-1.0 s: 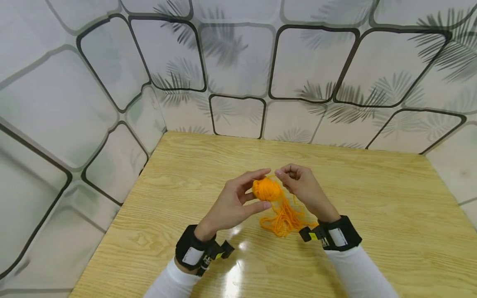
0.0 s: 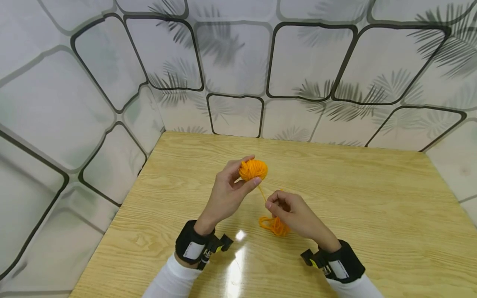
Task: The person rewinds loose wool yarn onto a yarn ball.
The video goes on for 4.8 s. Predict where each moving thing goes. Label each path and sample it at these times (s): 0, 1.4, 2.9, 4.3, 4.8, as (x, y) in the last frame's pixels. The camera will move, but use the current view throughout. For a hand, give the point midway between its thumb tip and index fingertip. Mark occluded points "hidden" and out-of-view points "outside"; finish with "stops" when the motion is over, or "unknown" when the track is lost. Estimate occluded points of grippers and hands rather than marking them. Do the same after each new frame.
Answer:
orange yarn ball: (253, 170) (259, 187) (269, 206) (248, 173) (255, 186)
left hand: (257, 169) (266, 187) (273, 203) (252, 172) (261, 185)
right hand: (267, 206) (280, 191) (290, 157) (269, 216) (275, 209)

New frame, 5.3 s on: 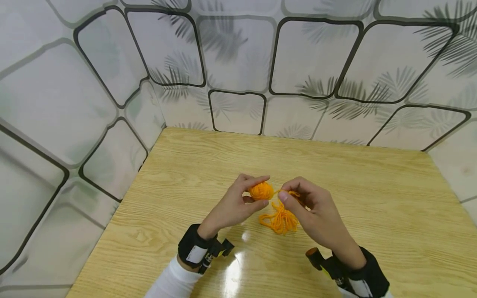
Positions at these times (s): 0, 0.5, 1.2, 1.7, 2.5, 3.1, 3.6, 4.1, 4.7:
orange yarn ball: (262, 191) (267, 203) (272, 215) (266, 194) (256, 171) (257, 176) (256, 179) (263, 192) (268, 200)
left hand: (269, 189) (274, 201) (275, 211) (269, 190) (258, 169) (263, 174) (262, 179) (271, 192) (275, 200)
right hand: (282, 195) (290, 178) (292, 161) (280, 173) (264, 208) (269, 208) (273, 206) (283, 195) (293, 176)

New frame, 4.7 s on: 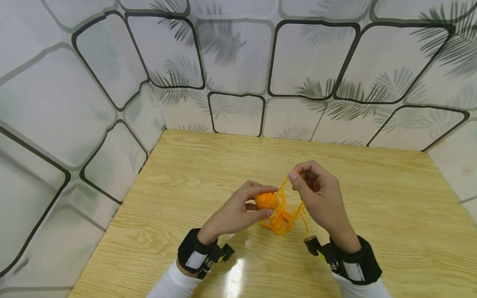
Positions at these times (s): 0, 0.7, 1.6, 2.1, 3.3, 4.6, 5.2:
orange yarn ball: (267, 200) (271, 201) (258, 182) (252, 179) (261, 186) (273, 193) (264, 178)
left hand: (274, 200) (274, 198) (262, 180) (257, 176) (264, 181) (274, 193) (267, 177)
right hand: (291, 176) (283, 172) (267, 193) (265, 201) (275, 191) (274, 193) (272, 197)

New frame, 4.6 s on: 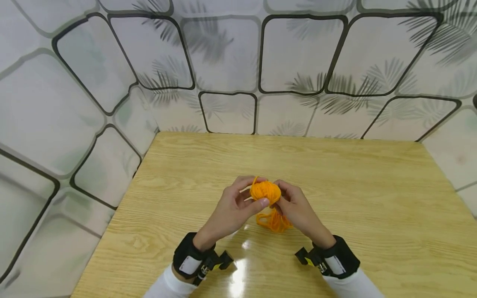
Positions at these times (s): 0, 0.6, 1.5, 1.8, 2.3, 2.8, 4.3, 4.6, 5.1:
orange yarn ball: (265, 192) (256, 178) (258, 185) (263, 195) (264, 186) (262, 179) (266, 194) (263, 184) (246, 168)
left hand: (266, 192) (259, 176) (262, 183) (268, 193) (263, 184) (260, 176) (267, 191) (260, 179) (249, 166)
right hand: (267, 192) (265, 196) (273, 183) (269, 174) (267, 186) (263, 186) (271, 170) (269, 178) (267, 195)

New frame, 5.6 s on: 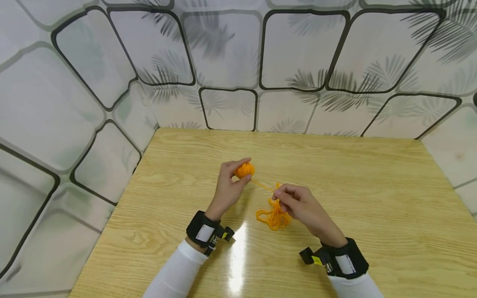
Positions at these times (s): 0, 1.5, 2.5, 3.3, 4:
orange yarn ball: (244, 171) (261, 204) (257, 174) (258, 183) (255, 170)
left hand: (251, 168) (263, 198) (256, 170) (261, 177) (253, 167)
right hand: (275, 196) (272, 173) (260, 197) (265, 171) (261, 183)

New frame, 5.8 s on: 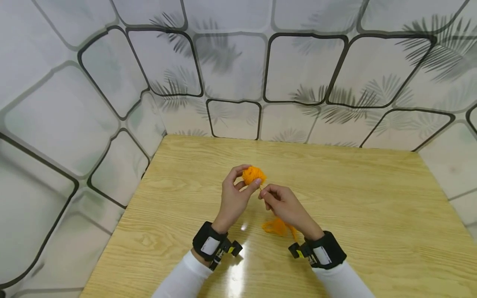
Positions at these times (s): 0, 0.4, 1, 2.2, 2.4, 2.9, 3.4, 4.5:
orange yarn ball: (254, 176) (255, 178) (259, 185) (267, 208) (262, 190) (249, 179) (264, 201) (257, 177)
loose orange yarn: (279, 226) (280, 225) (290, 220) (284, 228) (285, 227) (281, 236) (285, 230) (280, 234)
left hand: (255, 173) (261, 175) (264, 184) (266, 205) (259, 190) (254, 178) (268, 200) (256, 178)
right hand: (260, 195) (266, 197) (279, 192) (277, 170) (268, 184) (265, 207) (277, 179) (260, 202)

